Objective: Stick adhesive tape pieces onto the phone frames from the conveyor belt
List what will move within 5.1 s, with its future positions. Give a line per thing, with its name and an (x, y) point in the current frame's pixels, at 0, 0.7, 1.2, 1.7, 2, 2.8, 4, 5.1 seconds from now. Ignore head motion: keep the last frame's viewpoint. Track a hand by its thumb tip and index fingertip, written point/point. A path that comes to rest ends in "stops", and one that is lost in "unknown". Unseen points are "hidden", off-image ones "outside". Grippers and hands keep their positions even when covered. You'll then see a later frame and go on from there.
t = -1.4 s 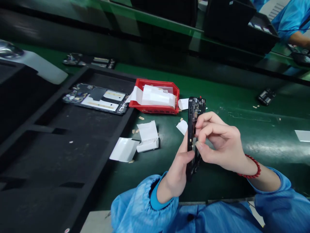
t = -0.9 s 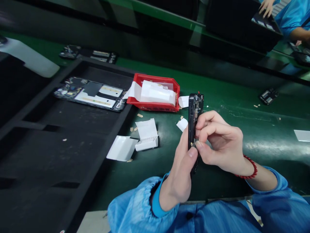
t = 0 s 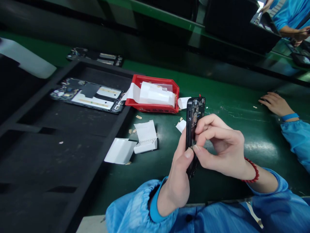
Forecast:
black phone frame: (194, 136) (189, 136) (189, 135) (190, 134) (191, 134) (192, 134) (246, 90) (246, 90)
black phone frame: (95, 57) (95, 57) (95, 57) (95, 57) (95, 57) (95, 57) (95, 57) (190, 133)
left hand: (191, 141)/(199, 124) (187, 145)/(196, 140) (188, 144)/(197, 136) (183, 146)/(190, 133) (185, 149)/(192, 129) (174, 151)/(188, 129) (175, 136)/(185, 123) (180, 133)/(170, 128)
right hand: (191, 147)/(197, 153) (196, 150)/(198, 154) (192, 150)/(193, 156) (197, 158)/(193, 163) (194, 151)/(191, 157) (190, 151)/(187, 156) (167, 68)/(168, 62) (185, 129)/(187, 127)

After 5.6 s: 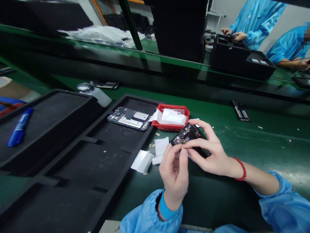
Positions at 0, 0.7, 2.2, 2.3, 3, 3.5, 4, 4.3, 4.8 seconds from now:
black phone frame: (190, 141) (191, 150) (183, 159) (183, 159) (184, 158) (183, 157) (182, 157) (181, 157) (182, 159)
left hand: (182, 150)/(187, 147) (182, 151)/(188, 149) (171, 151)/(163, 146) (171, 151)/(163, 146) (171, 152)/(161, 147) (175, 151)/(160, 146) (174, 151)/(159, 146) (174, 151)/(159, 143) (172, 149)/(162, 143)
right hand: (189, 149)/(184, 149) (191, 151)/(194, 153) (183, 151)/(184, 155) (183, 152)/(184, 155) (182, 148)/(183, 154) (181, 148)/(181, 154) (185, 149)/(179, 151) (183, 150)/(178, 151) (182, 150)/(177, 151)

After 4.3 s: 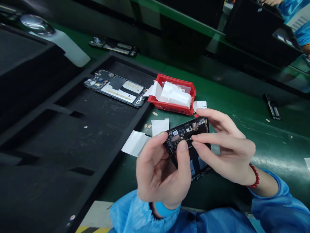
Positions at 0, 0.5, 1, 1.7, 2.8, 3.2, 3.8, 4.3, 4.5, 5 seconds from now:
left hand: (181, 141)/(164, 131) (178, 138)/(168, 130) (174, 146)/(167, 128) (173, 149)/(166, 133) (170, 146)/(162, 133) (170, 144)/(161, 133) (180, 138)/(165, 131) stops
right hand: (195, 142)/(190, 145) (193, 142)/(189, 145) (191, 136)/(191, 140) (185, 144)/(188, 147) (189, 140)/(190, 146) (188, 139)/(189, 146) (194, 142)/(187, 145) (194, 144)/(188, 140) (192, 143)/(186, 141) (189, 138)/(191, 136)

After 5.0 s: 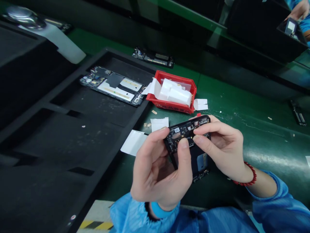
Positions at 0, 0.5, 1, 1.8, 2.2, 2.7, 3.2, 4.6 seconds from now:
black phone frame: (190, 150) (191, 149) (190, 149) (194, 149) (186, 140) (212, 144) (212, 151) (215, 155)
white tape backing strip: hidden hidden hidden hidden (221, 137) (241, 140) (227, 152) (224, 155)
left hand: (181, 138)/(167, 128) (183, 137)/(169, 127) (183, 135)/(171, 125) (198, 137)/(182, 113) (184, 126)/(164, 109) (221, 139)/(215, 132) (224, 147)/(223, 145) (227, 148)/(224, 148)
right hand: (189, 139)/(192, 138) (192, 136)/(195, 136) (191, 135)/(193, 133) (194, 129)/(201, 127) (218, 143)/(215, 136) (250, 145)/(242, 145) (240, 151)/(238, 149) (233, 148)/(230, 150)

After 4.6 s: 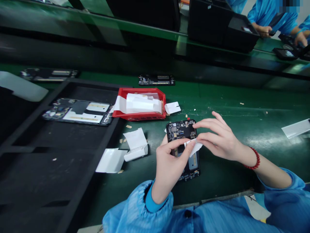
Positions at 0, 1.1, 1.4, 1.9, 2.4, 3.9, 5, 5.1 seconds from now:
black phone frame: (184, 150) (183, 162) (185, 166) (182, 158) (177, 138) (172, 131) (160, 133) (160, 133)
small adhesive tape piece: hidden hidden hidden hidden hidden (171, 147) (160, 148) (160, 149)
left hand: (194, 140)/(193, 141) (183, 140)/(179, 123) (184, 143)/(175, 118) (179, 133)/(185, 130) (168, 146)/(183, 138) (167, 143)/(176, 121) (158, 142)/(174, 130) (156, 144)/(173, 129)
right hand: (200, 139)/(198, 141) (179, 121)/(176, 117) (174, 129)/(173, 128) (180, 147)/(177, 156) (179, 148)/(188, 153) (175, 150)/(180, 155) (163, 153)/(163, 158) (163, 151)/(163, 155)

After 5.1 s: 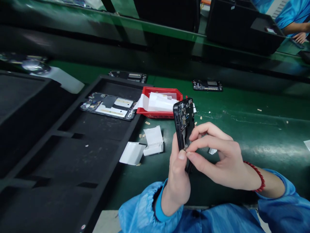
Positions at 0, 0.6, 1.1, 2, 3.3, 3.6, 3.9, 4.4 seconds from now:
black phone frame: (185, 135) (183, 133) (183, 133) (184, 135) (186, 136) (180, 134) (174, 132) (176, 136)
small adhesive tape piece: (186, 150) (189, 153) hidden hidden hidden (191, 146) hidden hidden
left hand: (181, 145)/(193, 131) (181, 152)/(189, 130) (180, 152)/(184, 135) unknown
right hand: (188, 153)/(189, 157) (189, 152)/(189, 157) (187, 157)/(189, 159) (187, 151)/(187, 155) (185, 159)/(188, 156) (193, 148)/(195, 154) (198, 155)/(194, 158) (201, 143)/(199, 147)

